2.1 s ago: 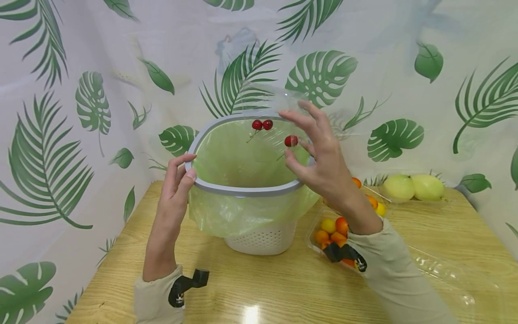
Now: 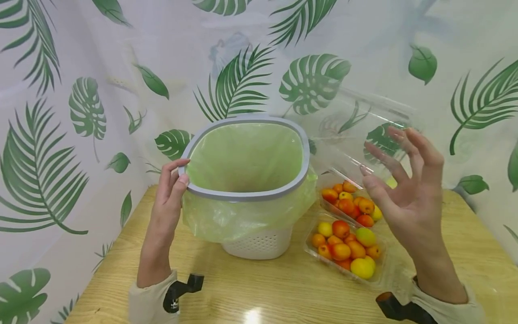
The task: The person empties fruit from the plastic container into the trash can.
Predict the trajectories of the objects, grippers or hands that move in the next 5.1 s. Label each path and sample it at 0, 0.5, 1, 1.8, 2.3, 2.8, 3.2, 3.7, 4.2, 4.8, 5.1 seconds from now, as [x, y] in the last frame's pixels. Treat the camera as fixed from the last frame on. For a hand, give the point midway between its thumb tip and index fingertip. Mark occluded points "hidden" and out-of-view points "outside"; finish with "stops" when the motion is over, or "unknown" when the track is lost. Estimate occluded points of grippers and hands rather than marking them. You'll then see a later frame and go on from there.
clear plastic cherry container: [363, 137] [423, 147] [459, 157] [478, 205] [474, 228] [464, 246] [453, 246] stops
right hand: [382, 159] [450, 170] [483, 169] [493, 191] [494, 212] [501, 226] [505, 225] [471, 213] [404, 223] [374, 231] [368, 236]

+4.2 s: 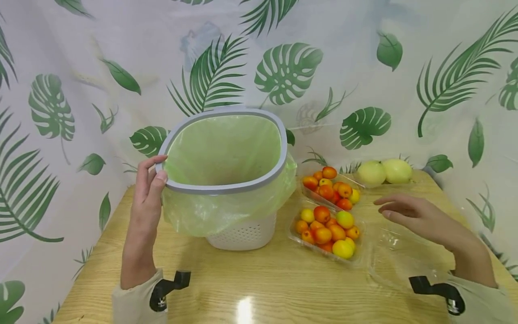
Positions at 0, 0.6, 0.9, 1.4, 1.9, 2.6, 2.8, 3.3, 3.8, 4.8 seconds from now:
clear plastic container for orange and yellow fruit: [326, 234] [326, 234] [325, 238] [320, 237] [322, 233] [335, 223] [339, 211] [349, 179] [354, 149] [301, 104]
right hand: [378, 204] [352, 214] [347, 219] [341, 223] [342, 216] [354, 202] [362, 196] [375, 170] [384, 146] [337, 105]

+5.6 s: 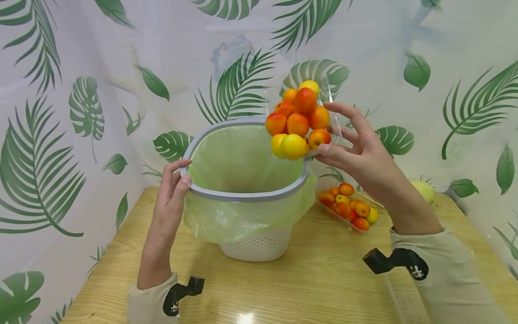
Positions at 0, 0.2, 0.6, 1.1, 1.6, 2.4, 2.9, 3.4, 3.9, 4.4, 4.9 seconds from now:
clear plastic container for orange and yellow fruit: [301, 120] [297, 118] [297, 115] [295, 111] [294, 110] [287, 110] [287, 111] [287, 110] [347, 117] [393, 148] [362, 185]
right hand: [325, 129] [319, 131] [315, 135] [309, 138] [307, 142] [304, 147] [302, 149] [304, 148] [364, 142] [423, 170] [390, 191]

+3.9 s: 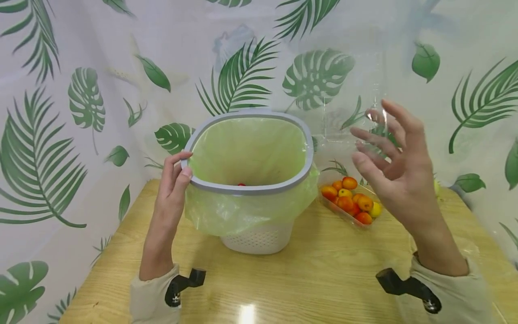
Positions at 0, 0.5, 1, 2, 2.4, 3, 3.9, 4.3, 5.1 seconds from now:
clear plastic container for orange and yellow fruit: [352, 110] [403, 142] [374, 179] [352, 243] [345, 249] [340, 259] stops
right hand: [369, 135] [430, 164] [395, 186] [366, 225] [362, 234] [371, 217] [372, 202] [370, 204] [365, 195]

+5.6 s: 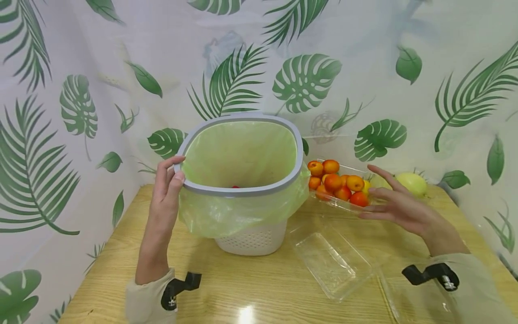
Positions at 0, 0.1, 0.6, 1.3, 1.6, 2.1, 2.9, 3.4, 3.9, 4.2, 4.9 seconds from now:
clear plastic container for mostly orange fruit: [340, 186] [341, 186] [352, 168] [361, 143] [358, 131] [337, 117] [291, 107] [283, 107] [280, 109] [281, 110] [277, 113]
right hand: [368, 176] [371, 174] [387, 166] [403, 141] [403, 130] [381, 115] [331, 108] [320, 109] [312, 117] [309, 121] [301, 130]

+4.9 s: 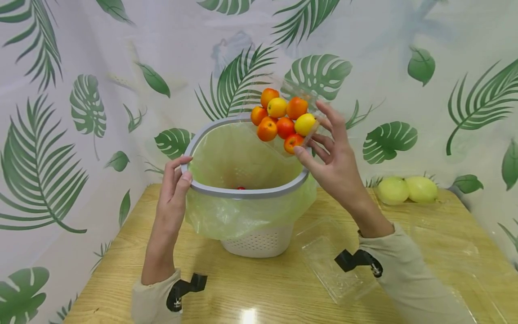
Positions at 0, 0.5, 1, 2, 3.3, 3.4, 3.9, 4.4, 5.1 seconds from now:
clear plastic container for mostly orange fruit: [286, 114] [284, 116] [281, 120] [278, 119] [297, 101] [320, 96] [359, 117] [366, 137] [352, 165]
right hand: [310, 131] [305, 136] [302, 137] [300, 139] [334, 126] [352, 125] [397, 148] [399, 157] [375, 171]

